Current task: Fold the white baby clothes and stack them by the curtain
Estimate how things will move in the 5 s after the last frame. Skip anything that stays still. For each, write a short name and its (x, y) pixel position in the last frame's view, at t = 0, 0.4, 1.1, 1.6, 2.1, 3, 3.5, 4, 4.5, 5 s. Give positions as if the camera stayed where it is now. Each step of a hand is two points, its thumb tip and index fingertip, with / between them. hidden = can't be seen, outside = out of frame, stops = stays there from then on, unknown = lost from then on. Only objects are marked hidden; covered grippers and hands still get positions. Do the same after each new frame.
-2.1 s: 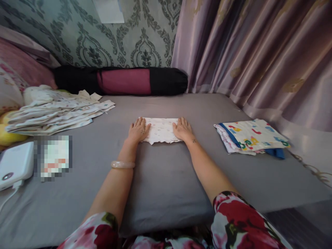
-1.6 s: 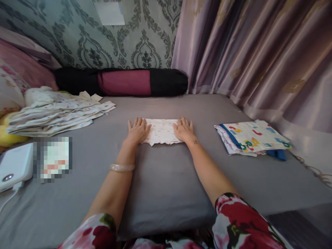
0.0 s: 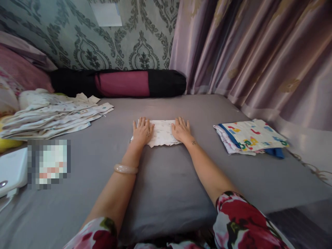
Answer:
left hand: (154, 125)/(150, 120) (152, 126)/(147, 122) (157, 127)/(154, 122) (159, 129)/(159, 123) (136, 124)/(137, 120) (131, 127)/(134, 123) (129, 127)/(132, 122) (130, 128)/(130, 122) (134, 126)/(135, 119) (144, 126)/(147, 119)
right hand: (173, 124)/(176, 119) (173, 125)/(177, 120) (165, 127)/(167, 121) (163, 129)/(163, 123) (152, 129)/(155, 122) (144, 128)/(147, 121) (137, 128)/(140, 121) (133, 128)/(136, 122) (143, 127)/(147, 121) (151, 126)/(153, 121)

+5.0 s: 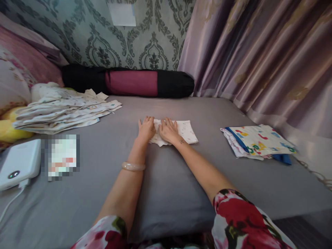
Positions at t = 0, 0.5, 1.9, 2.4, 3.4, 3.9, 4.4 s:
left hand: (152, 125)/(155, 119) (159, 127)/(160, 125) (172, 135)/(167, 125) (172, 136)/(166, 125) (155, 124)/(149, 120) (149, 128)/(144, 128) (149, 125)/(144, 126)
right hand: (159, 126)/(161, 121) (163, 127)/(164, 122) (175, 129)/(175, 123) (178, 129)/(178, 123) (192, 125)/(189, 124) (190, 129)/(189, 130) (191, 130)/(192, 130)

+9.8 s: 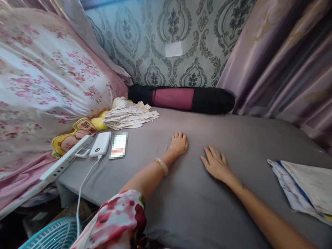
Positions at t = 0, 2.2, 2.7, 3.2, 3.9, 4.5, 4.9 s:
white patterned long-sleeved baby shirt: hidden hidden (140, 106) (174, 125) (215, 126) (213, 152) (207, 150)

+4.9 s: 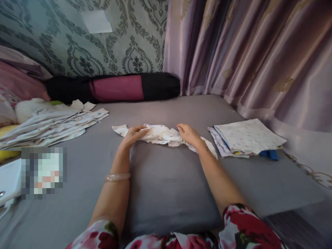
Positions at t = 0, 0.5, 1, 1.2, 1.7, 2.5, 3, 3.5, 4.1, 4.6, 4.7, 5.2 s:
white patterned long-sleeved baby shirt: (163, 136) (161, 135) (162, 135) (161, 135) (161, 136) (143, 121) (146, 110) (143, 99) (146, 111) (151, 146) (153, 142) (155, 146)
left hand: (150, 130)/(149, 130) (147, 126)/(148, 130) (147, 128)/(146, 130) (147, 128)/(145, 130) (144, 128)/(143, 131) (113, 91)/(115, 92) (112, 76)/(112, 79) unknown
right hand: (179, 128)/(175, 128) (173, 133)/(173, 132) (174, 131)/(174, 130) (173, 130)/(174, 129) (181, 129)/(177, 129) (173, 92)/(175, 93) (172, 78)/(170, 80) (174, 70)/(173, 74) (178, 84)/(177, 85) (170, 110)/(170, 111) (170, 114)/(169, 115) (164, 118)/(164, 119)

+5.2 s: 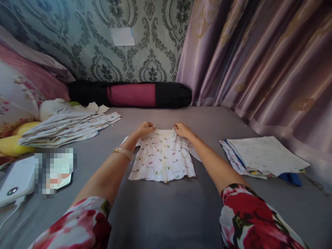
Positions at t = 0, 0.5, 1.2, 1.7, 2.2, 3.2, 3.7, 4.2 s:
white patterned long-sleeved baby shirt: (163, 155) (162, 145) (161, 143) (162, 143) (162, 143) (162, 141) (157, 140) (157, 141)
left hand: (155, 128)/(153, 130) (155, 120)/(154, 121) (153, 120)/(152, 121) (159, 128)/(159, 126) (161, 132)/(160, 126) (162, 131)/(162, 126) (182, 130)/(185, 126) (185, 132)/(185, 126)
right hand: (174, 127)/(174, 128) (176, 122)/(173, 122) (176, 121)/(173, 122) (167, 129)/(167, 124) (163, 132)/(165, 126) (196, 138)/(196, 139) (200, 137)/(204, 140) (208, 133)/(210, 130)

